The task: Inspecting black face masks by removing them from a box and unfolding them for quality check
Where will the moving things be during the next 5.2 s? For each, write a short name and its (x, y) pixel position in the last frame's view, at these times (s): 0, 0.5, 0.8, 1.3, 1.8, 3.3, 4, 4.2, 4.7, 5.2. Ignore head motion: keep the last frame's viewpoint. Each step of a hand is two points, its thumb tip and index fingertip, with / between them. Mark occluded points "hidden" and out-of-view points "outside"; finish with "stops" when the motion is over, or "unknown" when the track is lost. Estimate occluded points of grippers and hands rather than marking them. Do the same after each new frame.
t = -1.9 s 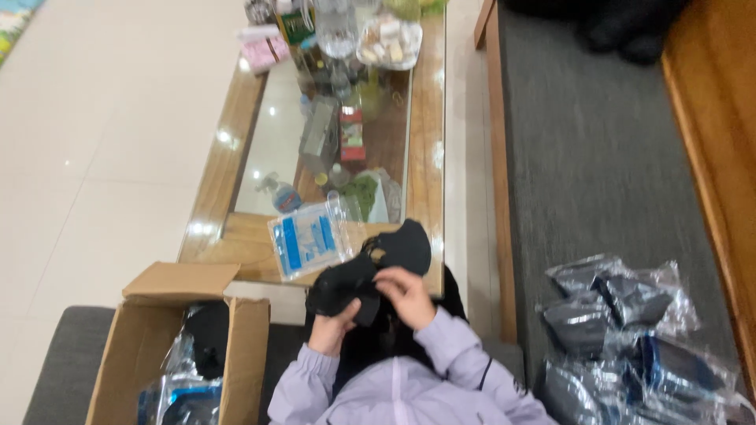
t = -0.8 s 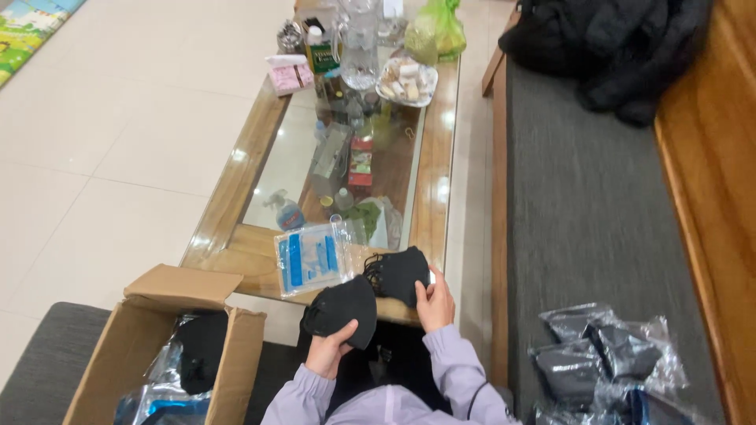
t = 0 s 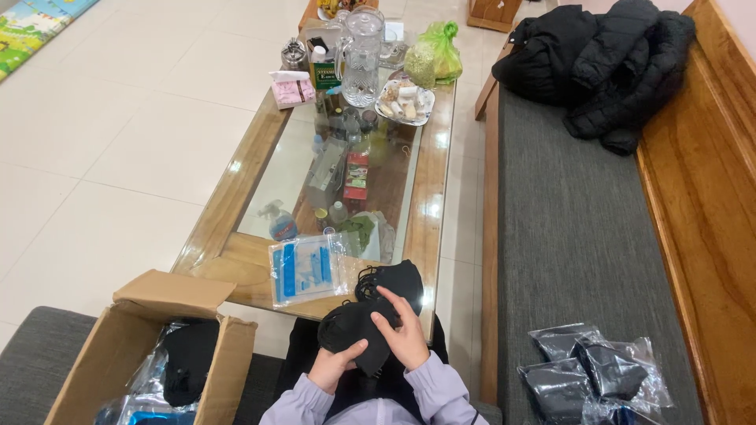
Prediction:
stack of black face masks: (357, 332) (354, 333) (354, 334) (352, 332) (338, 328) (323, 320) (329, 320) (330, 321) (349, 328) (353, 337)
black face mask: hidden hidden hidden hidden (349, 316) (392, 284) (391, 286) (390, 287) (398, 287) (398, 287)
left hand: (365, 343)/(359, 324) (364, 344)/(358, 324) (365, 342)/(358, 325) (364, 338)/(356, 319) (353, 331)/(345, 316) (339, 331)/(326, 318) (342, 335)/(333, 318) (343, 336)/(338, 320) (357, 343)/(354, 326) (365, 351)/(359, 336)
right hand: (374, 314)/(377, 287) (380, 310)/(381, 298) (383, 309)/(382, 298) (384, 310)/(385, 306) (363, 331)/(367, 325) (406, 291)/(419, 282) (408, 296)/(409, 281) (407, 297)/(409, 281) (371, 321)/(373, 295) (375, 319)/(375, 296)

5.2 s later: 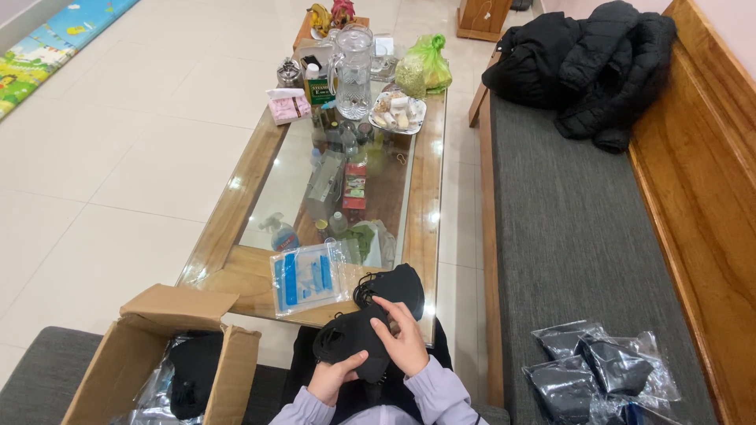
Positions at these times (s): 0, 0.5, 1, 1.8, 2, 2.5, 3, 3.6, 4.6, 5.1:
stack of black face masks: (353, 340) (353, 341) (336, 331) (324, 328) (327, 329) (332, 328) (352, 332) (356, 342) (335, 333) (317, 328)
black face mask: hidden hidden (346, 316) (391, 290) (390, 292) (389, 291) (396, 288) (396, 288) (396, 288) hidden
black face mask: hidden hidden hidden hidden hidden hidden hidden hidden (346, 320) (391, 290)
left hand: (366, 353)/(361, 340) (368, 356)/(362, 342) (356, 340)/(355, 333) (341, 335)/(332, 334) (339, 343)/(330, 327) (345, 341)/(335, 326) (363, 346)/(358, 330) (368, 355)/(362, 338) (356, 345)/(348, 331) (334, 336)/(320, 325)
right hand: (374, 320)/(373, 298) (379, 314)/(376, 314) (364, 333)/(361, 327) (411, 294)/(416, 288) (408, 297)/(416, 289) (406, 296)/(410, 283) (371, 324)/(378, 295) (380, 316)/(378, 304) (368, 331)/(368, 324) (402, 301)/(404, 295)

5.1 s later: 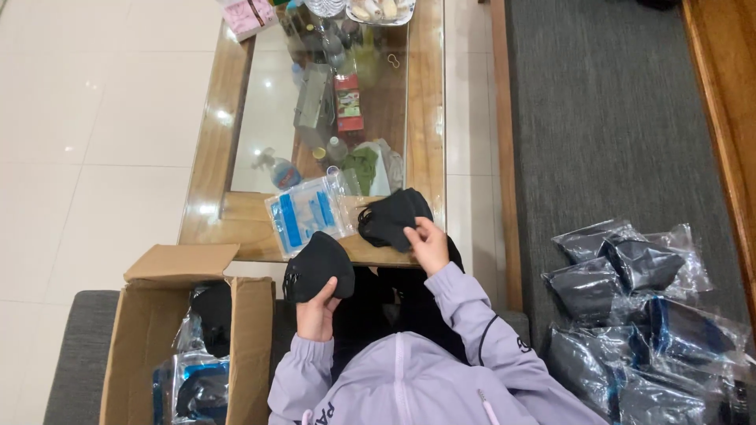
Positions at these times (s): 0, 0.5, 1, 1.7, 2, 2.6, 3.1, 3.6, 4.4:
stack of black face masks: (320, 269) (327, 268) (330, 268) (359, 270) (363, 276) (360, 279) (343, 270) (329, 269) (338, 268)
black face mask: hidden hidden hidden hidden hidden hidden (349, 259) (396, 217) (396, 222)
left hand: (338, 275)/(323, 265) (342, 279)/(330, 263) (345, 280)/(331, 263) (370, 281)/(365, 266) (375, 286)/(370, 271) (373, 286)/(369, 272) (365, 280)/(359, 267) (345, 273)/(337, 279) (352, 282)/(348, 274)
right hand: (408, 227)/(410, 221) (416, 226)/(423, 211) (416, 227)/(421, 209) (377, 262)/(377, 233) (379, 257)/(379, 228) (379, 259)/(375, 248) (371, 273)/(369, 264) (411, 232)/(414, 227) (416, 233)/(420, 216)

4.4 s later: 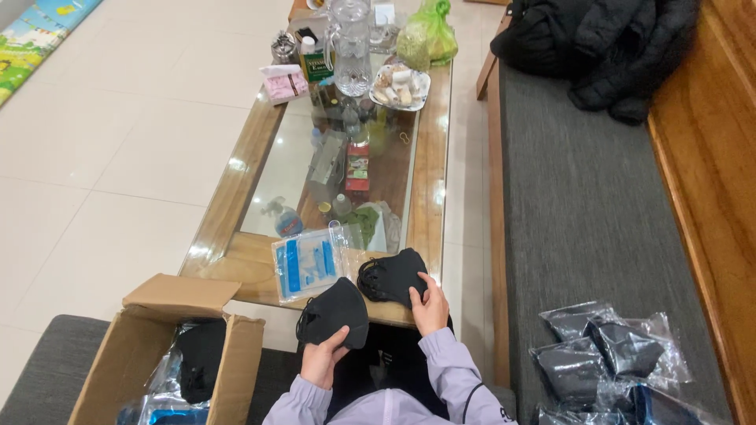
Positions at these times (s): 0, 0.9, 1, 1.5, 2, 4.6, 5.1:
stack of black face masks: (334, 314) (357, 322) (358, 323) (356, 328) (339, 321) (358, 315) (356, 316)
black face mask: hidden hidden hidden hidden (349, 306) (392, 281) (392, 281)
left hand: (347, 329)/(343, 321) (369, 333)/(362, 317) (370, 337)/(363, 319) (370, 338)/(365, 324) (361, 330)/(353, 315) (371, 328)/(358, 315) (369, 330)/(353, 316)
right hand: (412, 288)/(418, 273) (379, 312)/(380, 282) (379, 311)/(377, 285) (381, 308)/(379, 303) (369, 324)/(364, 319) unknown

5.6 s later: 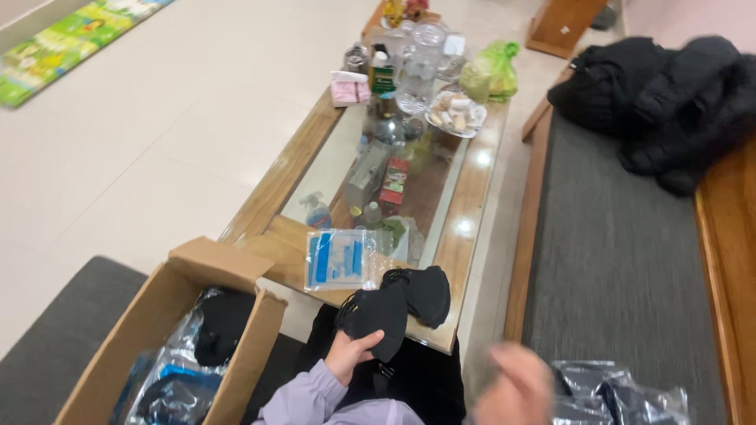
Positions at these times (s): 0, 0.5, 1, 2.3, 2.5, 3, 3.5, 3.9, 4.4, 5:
stack of black face masks: (374, 318) (378, 331) (366, 327) (346, 314) (350, 316) (377, 322) (376, 335) (366, 333) (355, 323) (346, 312)
black face mask: hidden hidden (382, 318) (417, 289) (416, 289) (425, 287) (425, 287) (425, 287) (425, 287) hidden
black face mask: hidden hidden hidden hidden hidden hidden hidden (378, 321) (371, 311) (418, 290)
left hand: (383, 334)/(377, 318) (386, 345)/(383, 328) (381, 335)/(378, 322) (355, 327)/(348, 311) (358, 329)/(352, 312) (383, 334)/(384, 323) (381, 348)/(381, 336) (376, 341)/(377, 333) (371, 334)/(366, 325) (355, 327)/(350, 316)
right hand: (474, 351)/(471, 335) (407, 308)/(408, 297) (393, 326)/(397, 316) (434, 304)/(446, 287) (433, 304)/(443, 288) (395, 315)/(403, 291) (404, 312)/(404, 308) (395, 319)/(396, 318) (392, 324)/(393, 320) (435, 304)/(444, 296)

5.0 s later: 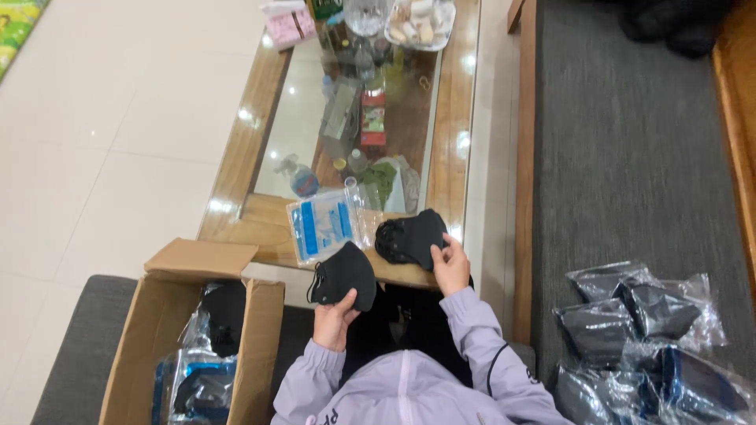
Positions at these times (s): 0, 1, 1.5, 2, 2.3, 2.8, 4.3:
stack of black face masks: (344, 277) (371, 284) (374, 292) (377, 297) (377, 299) (354, 287) (351, 280)
black face mask: hidden hidden hidden hidden hidden (364, 275) (412, 238)
left hand: (355, 290)/(350, 280) (378, 297)/(381, 287) (382, 304)/(383, 296) (384, 307)/(385, 298) (385, 305)/(385, 300) (373, 296)/(370, 288) (359, 295)/(353, 280)
right hand: (435, 246)/(444, 235) (389, 275)/(393, 248) (393, 274)/(395, 246) (400, 271)/(399, 264) (396, 274)/(394, 271) (382, 292)/(382, 284) (431, 251)/(437, 231)

